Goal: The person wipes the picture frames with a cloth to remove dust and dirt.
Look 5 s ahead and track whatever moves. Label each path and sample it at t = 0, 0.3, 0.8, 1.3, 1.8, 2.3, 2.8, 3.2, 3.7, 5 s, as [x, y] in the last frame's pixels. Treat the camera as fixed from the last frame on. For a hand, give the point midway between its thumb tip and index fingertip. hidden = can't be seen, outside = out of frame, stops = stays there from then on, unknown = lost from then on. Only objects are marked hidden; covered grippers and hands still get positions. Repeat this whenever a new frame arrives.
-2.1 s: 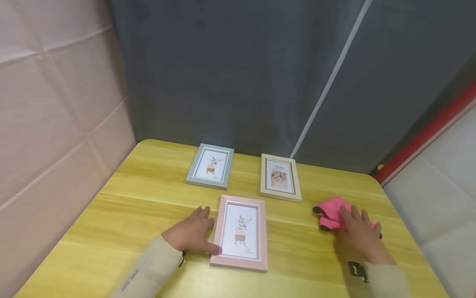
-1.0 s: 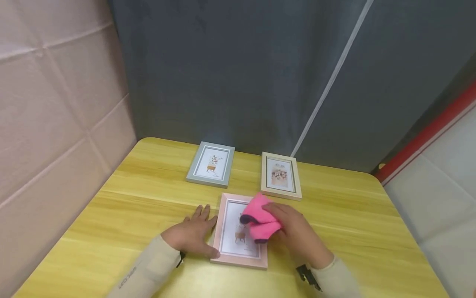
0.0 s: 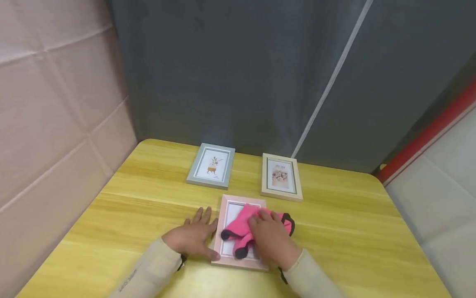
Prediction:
pink cloth with black trim: [249, 228] [248, 221] [250, 263] [247, 221] [249, 264] [249, 218] [248, 263] [247, 223] [271, 200] [261, 208]
right hand: [252, 236] [251, 225] [251, 261] [250, 229] [253, 265] [251, 226] [254, 263] [254, 232] [270, 204] [264, 216]

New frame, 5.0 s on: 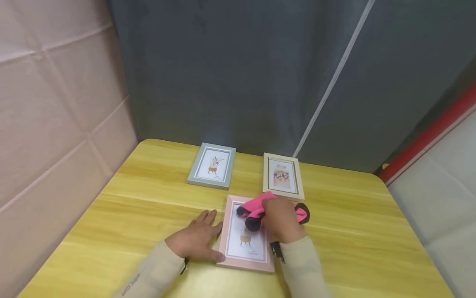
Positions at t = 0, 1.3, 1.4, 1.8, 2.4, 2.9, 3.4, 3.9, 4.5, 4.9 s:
pink cloth with black trim: [263, 209] [250, 215] [246, 216] [255, 213] [244, 215] [238, 235] [232, 257] [236, 221] [229, 256] [236, 221]
right hand: [265, 217] [250, 221] [244, 220] [257, 215] [242, 218] [237, 234] [234, 263] [238, 231] [234, 259] [239, 228]

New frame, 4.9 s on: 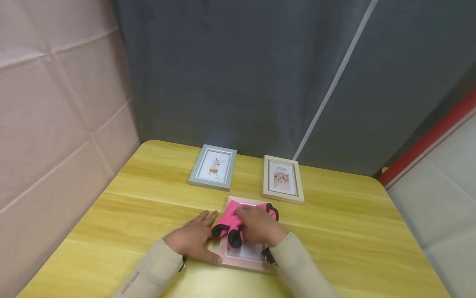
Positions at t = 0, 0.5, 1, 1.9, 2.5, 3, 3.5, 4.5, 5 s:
pink cloth with black trim: [236, 221] [236, 264] [237, 219] [236, 227] [233, 264] [236, 224] [261, 221] [262, 248] [240, 253]
right hand: [239, 229] [238, 271] [240, 230] [241, 238] [237, 269] [239, 234] [259, 224] [259, 253] [241, 256]

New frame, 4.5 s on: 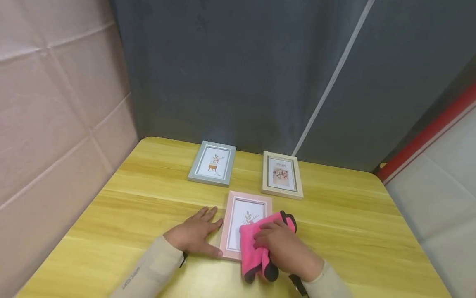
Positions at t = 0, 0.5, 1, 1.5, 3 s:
pink cloth with black trim: [262, 243] [240, 248] [260, 246] [246, 250] [337, 216]
right hand: [259, 249] [241, 252] [259, 253] [247, 255] [341, 215]

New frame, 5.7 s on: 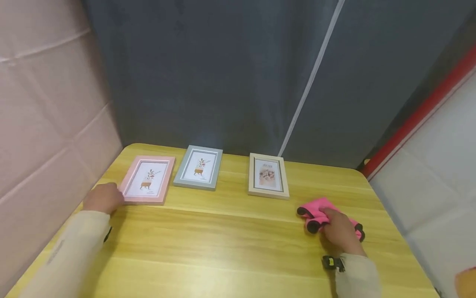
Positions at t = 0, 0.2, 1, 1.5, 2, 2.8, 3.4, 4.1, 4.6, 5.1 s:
pink cloth with black trim: [323, 215] [323, 214] [322, 215] [322, 216] [323, 215] [251, 239] [248, 205] [248, 233] [247, 208] [233, 243]
cream picture frame: [268, 175] [268, 175] [257, 185] [239, 216] stops
right hand: [324, 218] [324, 218] [324, 218] [325, 218] [326, 216] [256, 245] [248, 212] [251, 239] [247, 211] [230, 247]

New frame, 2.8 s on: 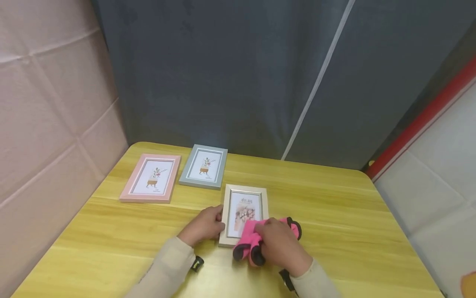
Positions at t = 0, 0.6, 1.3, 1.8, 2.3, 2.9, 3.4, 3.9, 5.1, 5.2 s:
pink cloth with black trim: [257, 238] [253, 204] [254, 232] [253, 208] [240, 242] [242, 219] [251, 213] [259, 232] [235, 194] [231, 194]
left hand: [223, 219] [223, 221] [223, 225] [224, 224] [223, 227] [224, 221] [224, 223] [223, 220] [224, 228] [224, 229]
right hand: [262, 244] [254, 212] [257, 238] [252, 210] [236, 246] [242, 224] [250, 211] [258, 233] [234, 198] [232, 197]

